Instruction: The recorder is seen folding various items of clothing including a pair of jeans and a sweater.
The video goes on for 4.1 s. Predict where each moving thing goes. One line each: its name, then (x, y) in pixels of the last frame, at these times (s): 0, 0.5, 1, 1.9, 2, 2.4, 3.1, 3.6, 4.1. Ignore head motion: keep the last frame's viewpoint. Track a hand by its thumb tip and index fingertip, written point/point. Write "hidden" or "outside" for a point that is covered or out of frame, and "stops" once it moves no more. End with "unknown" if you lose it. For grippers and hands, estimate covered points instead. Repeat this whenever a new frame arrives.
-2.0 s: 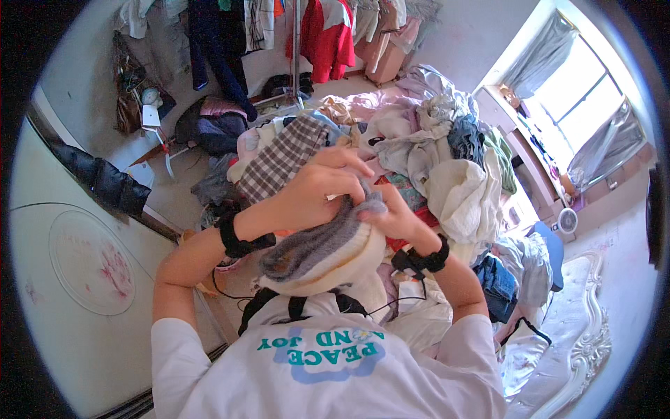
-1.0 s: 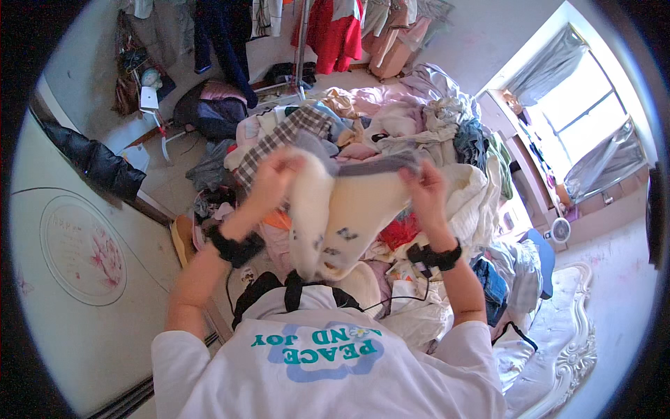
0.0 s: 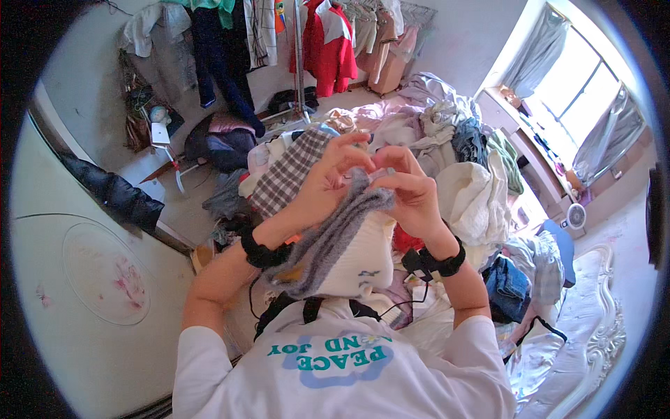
cream knit sweater with gray trim: (343, 246) (342, 241) (307, 192) (251, 141) (234, 148) (203, 194) (214, 224) (223, 215) (227, 220)
left hand: (363, 186)/(371, 160) (353, 199)/(345, 184) (274, 128)/(271, 115) (142, 7)/(147, 6) (115, 26)/(120, 22) (90, 102)/(91, 72) (61, 140)/(62, 116) (85, 136)/(84, 111) (88, 177)/(83, 147)
right hand: (373, 199)/(369, 184) (356, 195)/(359, 176) (349, 203)/(355, 175) (347, 195)/(347, 173) (359, 218)/(354, 192) (301, 257)/(294, 241) (353, 253)/(350, 246) (284, 278)/(285, 243) (283, 279)/(286, 237)

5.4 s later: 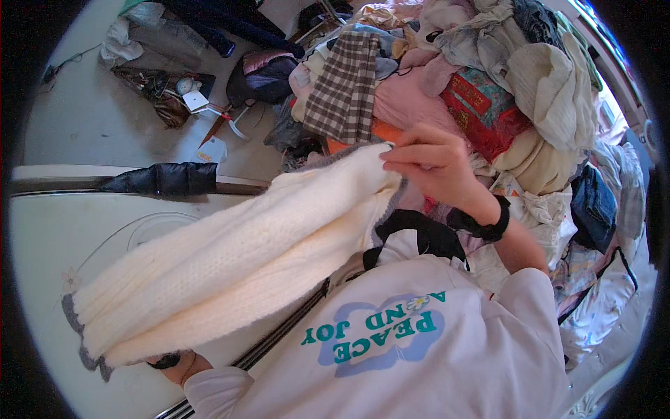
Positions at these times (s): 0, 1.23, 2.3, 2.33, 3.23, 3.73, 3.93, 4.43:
cream knit sweater with gray trim: (239, 262) (265, 353) (202, 326) (199, 322) (190, 245) (206, 235) (208, 233) (215, 280)
left hand: (98, 303)/(83, 287) (148, 394)/(138, 387) (144, 375)/(129, 375) (142, 372)/(127, 372) (92, 303)/(80, 294) (96, 295)/(78, 285) (98, 294)/(80, 283) (110, 337)/(91, 330)
right hand: (394, 162)/(391, 153) (300, 147)/(303, 143) (298, 238)/(276, 235) (300, 241)/(275, 244) (303, 238)/(291, 220) (303, 246)/(281, 199) (308, 231)/(290, 194) (366, 219)/(347, 217)

